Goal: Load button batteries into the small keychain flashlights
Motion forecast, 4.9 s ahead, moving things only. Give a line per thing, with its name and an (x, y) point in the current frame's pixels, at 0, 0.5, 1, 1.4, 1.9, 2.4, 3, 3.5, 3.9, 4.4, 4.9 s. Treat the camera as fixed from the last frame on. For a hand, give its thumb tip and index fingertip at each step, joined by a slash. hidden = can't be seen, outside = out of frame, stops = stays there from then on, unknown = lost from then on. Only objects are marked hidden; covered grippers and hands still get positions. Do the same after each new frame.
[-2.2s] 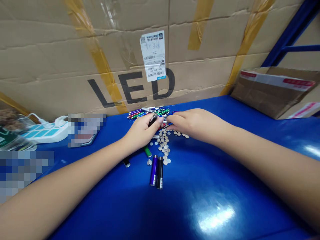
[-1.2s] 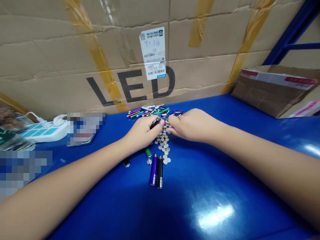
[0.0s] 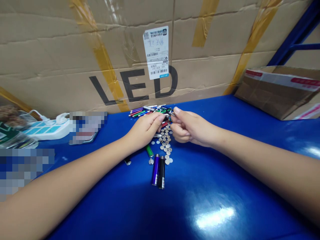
black keychain flashlight: (162, 119) (163, 117) (161, 115) (158, 114) hidden hidden hidden hidden hidden hidden hidden
red keychain flashlight body: (164, 125) (164, 125) (164, 125) (164, 125) (164, 125) (163, 126) (173, 118) (172, 114) (171, 115) (167, 121) (168, 121)
left hand: (164, 116)/(160, 129) (163, 115)/(160, 128) (162, 111)/(160, 122) (160, 116)/(162, 111) (159, 120)/(158, 118) (162, 128)/(159, 129) (170, 123)/(167, 121) (169, 121)/(172, 116) (169, 121)/(171, 117) (169, 127)/(170, 122) (167, 126)/(170, 121)
right hand: (172, 108)/(182, 126) (171, 106)/(180, 124) (171, 108)/(180, 123) (178, 115)/(184, 118) (178, 118)/(184, 121) (185, 134)/(184, 133) (186, 125)/(184, 125) (179, 114)/(172, 111) (180, 113)/(171, 113) (182, 109)/(173, 110) (174, 120)/(178, 123)

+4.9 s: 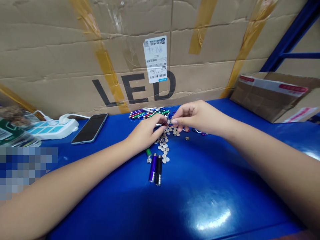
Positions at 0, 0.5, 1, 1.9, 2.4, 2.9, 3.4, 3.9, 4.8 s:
silver button battery: (187, 138) (187, 138) (187, 138) (187, 138) (187, 138) (187, 138) (187, 138) (186, 138) (171, 121)
right hand: (171, 122)/(175, 124) (170, 123)/(175, 125) (183, 135)/(179, 136) (172, 134)/(169, 135) (174, 137)/(171, 138) (174, 122)/(177, 125) (173, 121)/(176, 119) (187, 140)/(188, 139) (173, 124)/(173, 121)

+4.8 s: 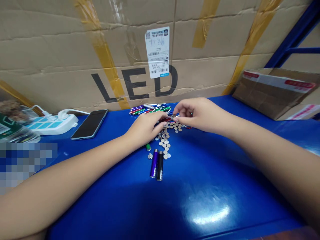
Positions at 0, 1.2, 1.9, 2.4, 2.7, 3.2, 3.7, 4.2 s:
red keychain flashlight body: (166, 119) (167, 116) (158, 105) (159, 112) (165, 113) (166, 115) stops
silver flashlight end cap with keychain clip: hidden hidden hidden (167, 117) (172, 109) (173, 115) stops
left hand: (165, 123)/(169, 120) (164, 121)/(168, 117) (157, 110)/(159, 105) (162, 116)/(165, 111) (163, 117)/(166, 113) (163, 118)/(166, 116) (163, 116)/(167, 117) (166, 119)/(169, 116)
right hand: (175, 119)/(175, 117) (178, 116)/(175, 117) (168, 119)/(167, 119) (170, 115)/(170, 116) (173, 108)/(173, 110) (172, 115)/(174, 115) (174, 116)/(175, 118) (171, 117)/(178, 122)

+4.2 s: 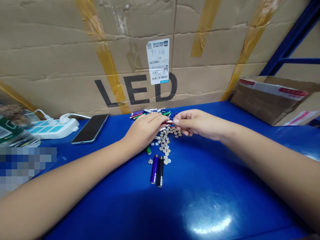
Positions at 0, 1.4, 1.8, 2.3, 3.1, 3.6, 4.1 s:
red keychain flashlight body: (167, 122) (166, 123) (164, 123) (163, 124) (162, 126) (162, 123) (161, 123)
right hand: (172, 122)/(178, 128) (175, 125)/(177, 125) (173, 126)/(180, 130) (171, 126)/(179, 133) (170, 129)/(179, 136) (167, 119)/(177, 140) (169, 120)/(172, 129)

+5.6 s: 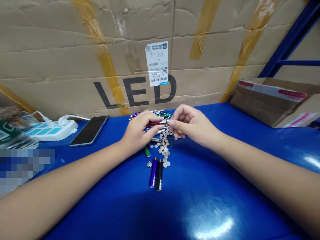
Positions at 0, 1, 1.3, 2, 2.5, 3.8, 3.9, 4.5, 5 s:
left hand: (163, 126)/(163, 122) (161, 125)/(162, 121) (163, 127)/(164, 123) (165, 130)/(170, 128) (164, 127)/(166, 125) stops
right hand: (166, 122)/(175, 121) (171, 123)/(163, 124) (166, 122)/(171, 132) (166, 123)/(171, 133) (167, 120)/(171, 134) (167, 126)/(172, 135) (167, 123)/(170, 133) (173, 127)/(175, 130) (172, 126)/(173, 126)

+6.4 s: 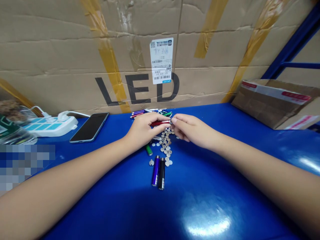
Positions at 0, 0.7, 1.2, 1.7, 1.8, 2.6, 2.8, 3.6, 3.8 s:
red keychain flashlight body: (159, 123) (161, 127) (159, 124) (161, 129) (162, 131) (168, 123) (168, 126) (165, 127) (165, 127)
silver flashlight end cap with keychain clip: (170, 121) (170, 126) (170, 122) (171, 129) (171, 131) (174, 122) (176, 122) (173, 124) (172, 125)
left hand: (169, 125)/(169, 121) (169, 131)/(172, 126) (168, 125)/(170, 121) (171, 133)/(170, 127) (171, 135)/(168, 131) (171, 126)/(173, 126) (174, 129)/(178, 128) (172, 129)/(176, 127) (171, 129)/(175, 127)
right hand: (170, 120)/(173, 130) (170, 122)/(175, 134) (174, 128)/(178, 131) (178, 132)/(184, 134) (177, 134)/(183, 137) (178, 122)/(188, 130) (180, 123)/(191, 129) (180, 122)/(174, 125) (181, 123)/(178, 127)

